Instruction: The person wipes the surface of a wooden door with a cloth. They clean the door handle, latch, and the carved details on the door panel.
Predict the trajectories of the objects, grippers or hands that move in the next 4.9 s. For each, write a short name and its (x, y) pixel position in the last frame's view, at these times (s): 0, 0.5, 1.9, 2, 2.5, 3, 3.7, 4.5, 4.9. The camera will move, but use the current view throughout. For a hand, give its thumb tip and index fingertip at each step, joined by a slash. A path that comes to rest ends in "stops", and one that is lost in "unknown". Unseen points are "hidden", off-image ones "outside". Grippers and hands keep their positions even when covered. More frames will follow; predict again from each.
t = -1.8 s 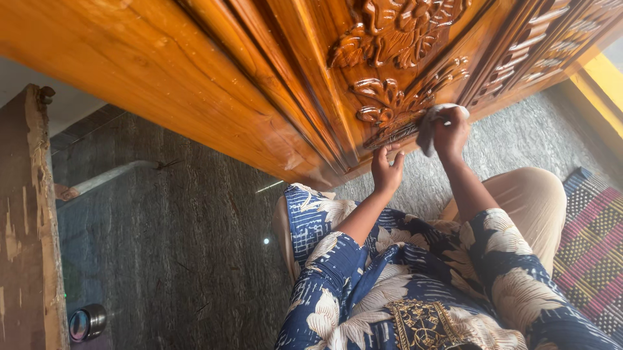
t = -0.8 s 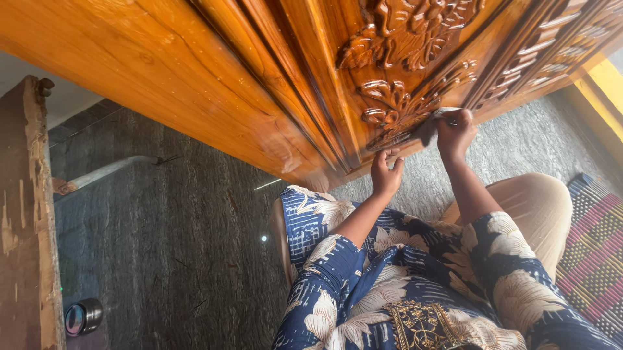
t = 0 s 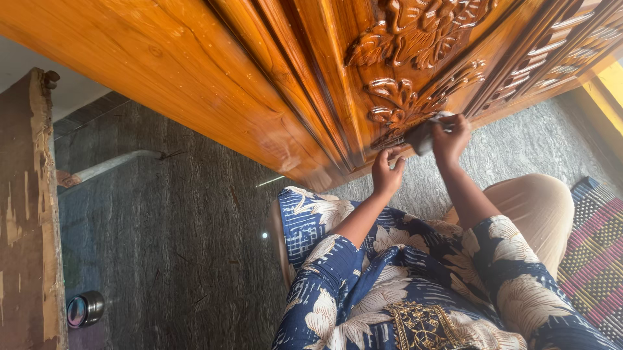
light grey cloth: (427, 131) (422, 140) (415, 135) (426, 131) (398, 141) (404, 125) (407, 125) (402, 132) (440, 111)
left hand: (404, 159)/(397, 152) (407, 159)/(403, 158) (396, 166)/(391, 164) (401, 166)/(396, 164) (384, 165)/(381, 163) (378, 148)/(374, 147) (379, 150)/(375, 150) (387, 145)/(384, 146) (398, 142)/(392, 138)
right hand: (437, 125)/(442, 122) (429, 134)/(435, 132) (400, 156)/(396, 149) (405, 151)/(402, 146) (383, 163)/(380, 157) (390, 154)/(379, 138) (394, 133)/(394, 116) (411, 134)/(410, 120) (422, 134)/(428, 108)

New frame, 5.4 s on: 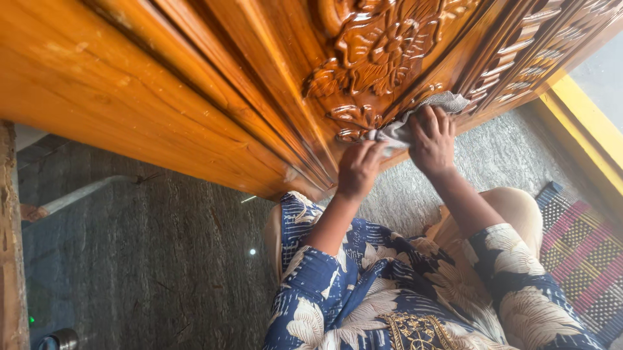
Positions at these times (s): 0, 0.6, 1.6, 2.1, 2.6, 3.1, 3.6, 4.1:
light grey cloth: (414, 119) (393, 128) (387, 141) (388, 132) (386, 132) (387, 136) (375, 136) (366, 142)
left hand: (383, 151)/(385, 141) (352, 147)/(355, 141) (369, 153)/(369, 145) (367, 157)/(366, 148) (364, 157)/(366, 154) (362, 157)/(367, 140) (351, 155)/(356, 145) (350, 150)/(354, 133)
right hand: (414, 127)/(410, 115) (413, 132)/(409, 119) (385, 157)/(390, 126) (382, 154)/(391, 121) (393, 137)/(385, 122) (393, 148)/(387, 124) (375, 160)/(372, 132) (367, 156)/(372, 126)

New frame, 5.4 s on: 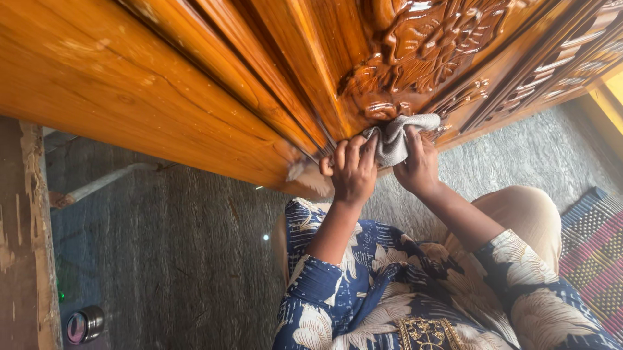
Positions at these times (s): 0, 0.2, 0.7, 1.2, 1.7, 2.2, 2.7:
light grey cloth: (396, 135) (398, 130) (394, 120) (402, 91) (421, 93) (407, 99) (407, 97)
left hand: (371, 155)/(375, 140) (363, 151)/(368, 139) (368, 154)/(361, 131) (371, 100)/(378, 85) (402, 97)/(401, 81) (380, 104)/(380, 88) (390, 107)/(390, 91)
right hand: (398, 152)/(406, 127) (392, 149)/(396, 121) (386, 148)/(387, 116) (400, 113)/(406, 81) (414, 110)/(420, 84) (404, 117)/(411, 88) (403, 124)/(412, 90)

